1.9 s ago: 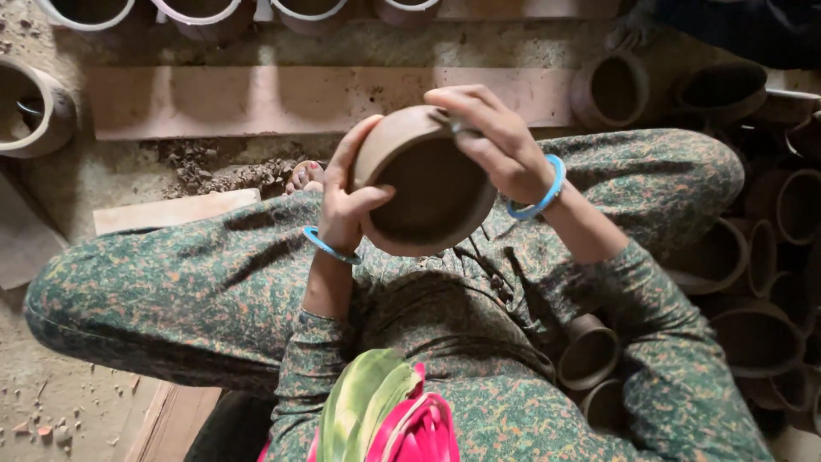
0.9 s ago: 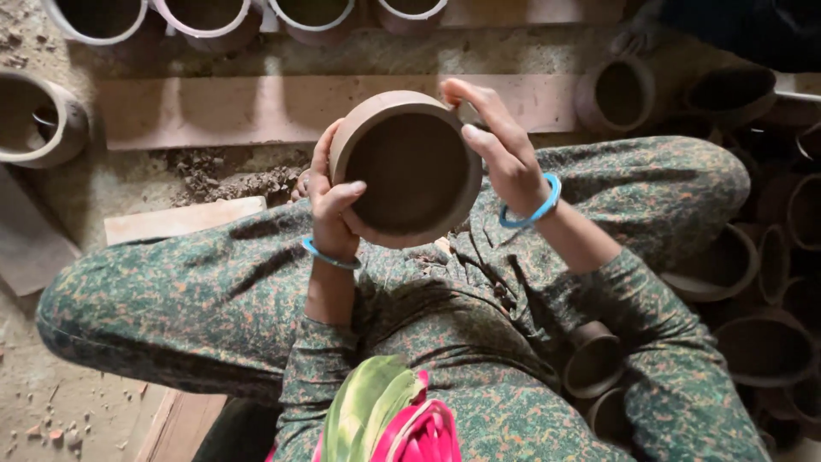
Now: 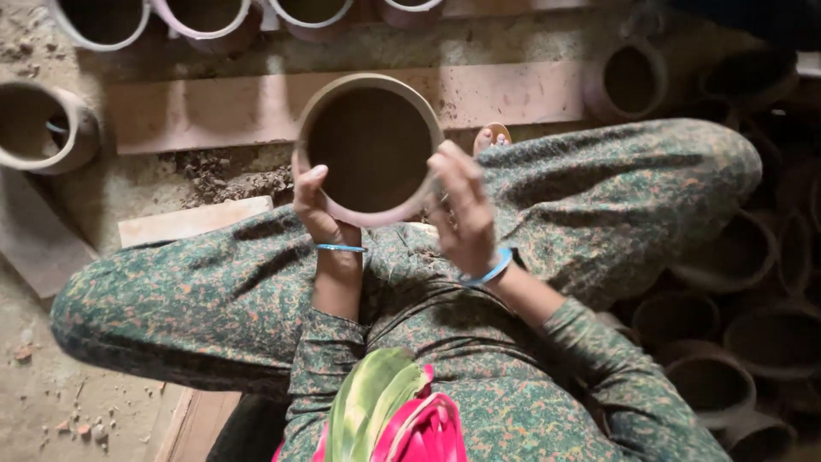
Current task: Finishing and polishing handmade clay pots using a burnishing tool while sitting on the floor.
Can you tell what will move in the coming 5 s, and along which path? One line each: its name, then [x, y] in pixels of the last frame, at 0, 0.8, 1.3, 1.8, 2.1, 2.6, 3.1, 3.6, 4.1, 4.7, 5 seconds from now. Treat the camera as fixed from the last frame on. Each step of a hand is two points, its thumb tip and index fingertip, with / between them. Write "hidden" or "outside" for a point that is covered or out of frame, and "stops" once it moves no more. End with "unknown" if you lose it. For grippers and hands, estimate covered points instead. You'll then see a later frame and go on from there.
round brown clay pot: [369, 150] [425, 169] [410, 172] [407, 175] [406, 177] [426, 198] [396, 167] [394, 153] [425, 193] [369, 150] [365, 126]
small ring-shaped burnishing tool: [440, 195] [473, 102] [468, 129] [448, 125] [438, 127] [447, 135] [456, 143] [491, 123] [410, 140] [465, 177] [469, 140]
left hand: [321, 174]/[311, 120] [388, 182]/[371, 145] [365, 186]/[353, 127] [367, 191]/[353, 127] [371, 195]/[356, 128] [399, 201]/[389, 140] [345, 176]/[343, 128] [340, 170]/[331, 115] [383, 195]/[378, 132] [320, 170]/[328, 136] [321, 170]/[321, 129]
right hand: [433, 191]/[439, 157] [485, 103]/[472, 79] [476, 140]/[465, 90] [457, 139]/[432, 92] [447, 138]/[418, 95] [402, 203]/[358, 183] [455, 159]/[438, 129] [495, 131]/[497, 87] [440, 142]/[401, 108] [435, 160]/[428, 135] [468, 132]/[459, 123]

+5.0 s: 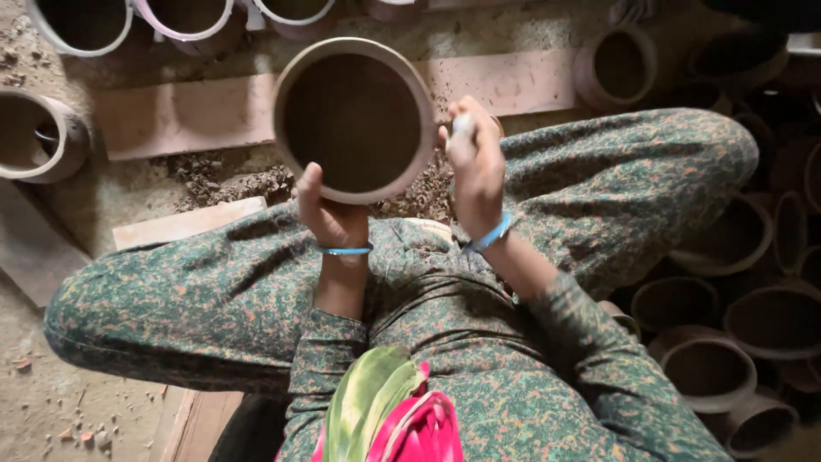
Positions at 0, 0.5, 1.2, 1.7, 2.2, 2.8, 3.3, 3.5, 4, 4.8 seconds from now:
round brown clay pot: [354, 122] [417, 162] [374, 133] [412, 159] [403, 149] [427, 184] [447, 246] [451, 247] [459, 265] [464, 259]
small ring-shaped burnishing tool: [460, 131] [440, 69] [481, 107] [496, 86] [486, 122] [454, 111] [484, 179] [522, 221] [472, 214] hidden
left hand: [311, 168]/[310, 127] [376, 187]/[367, 130] [317, 169]/[327, 139] [347, 174]/[359, 134] [357, 186]/[326, 113] [379, 203]/[371, 123] [397, 192]/[435, 193] [407, 189]/[439, 184] [431, 202]/[461, 200] [426, 211]/[448, 212]
right hand: [459, 123]/[450, 115] [452, 71]/[428, 50] [474, 126]/[477, 84] [496, 119]/[492, 42] [486, 121]/[484, 78] [445, 116]/[426, 83] [492, 172]/[471, 154] [524, 223]/[513, 187] [484, 224]/[461, 198] [520, 243]/[511, 209]

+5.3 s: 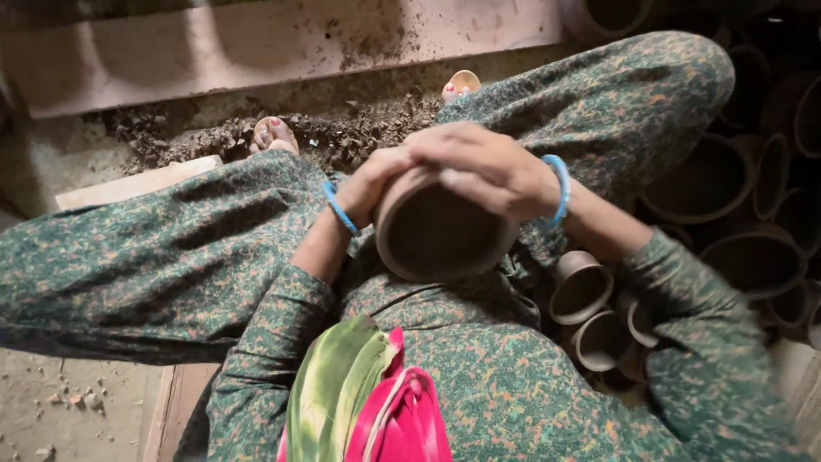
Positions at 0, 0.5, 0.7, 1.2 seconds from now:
round brown clay pot: [445, 218] [444, 231] [436, 201] [466, 42]
left hand: [411, 156]/[439, 147] [395, 155]/[415, 150] [384, 145]/[409, 143] [242, 65]/outside
right hand: [452, 178]/[417, 148] [396, 216]/[363, 203] [425, 129]/[404, 98] [570, 57]/[583, 13]

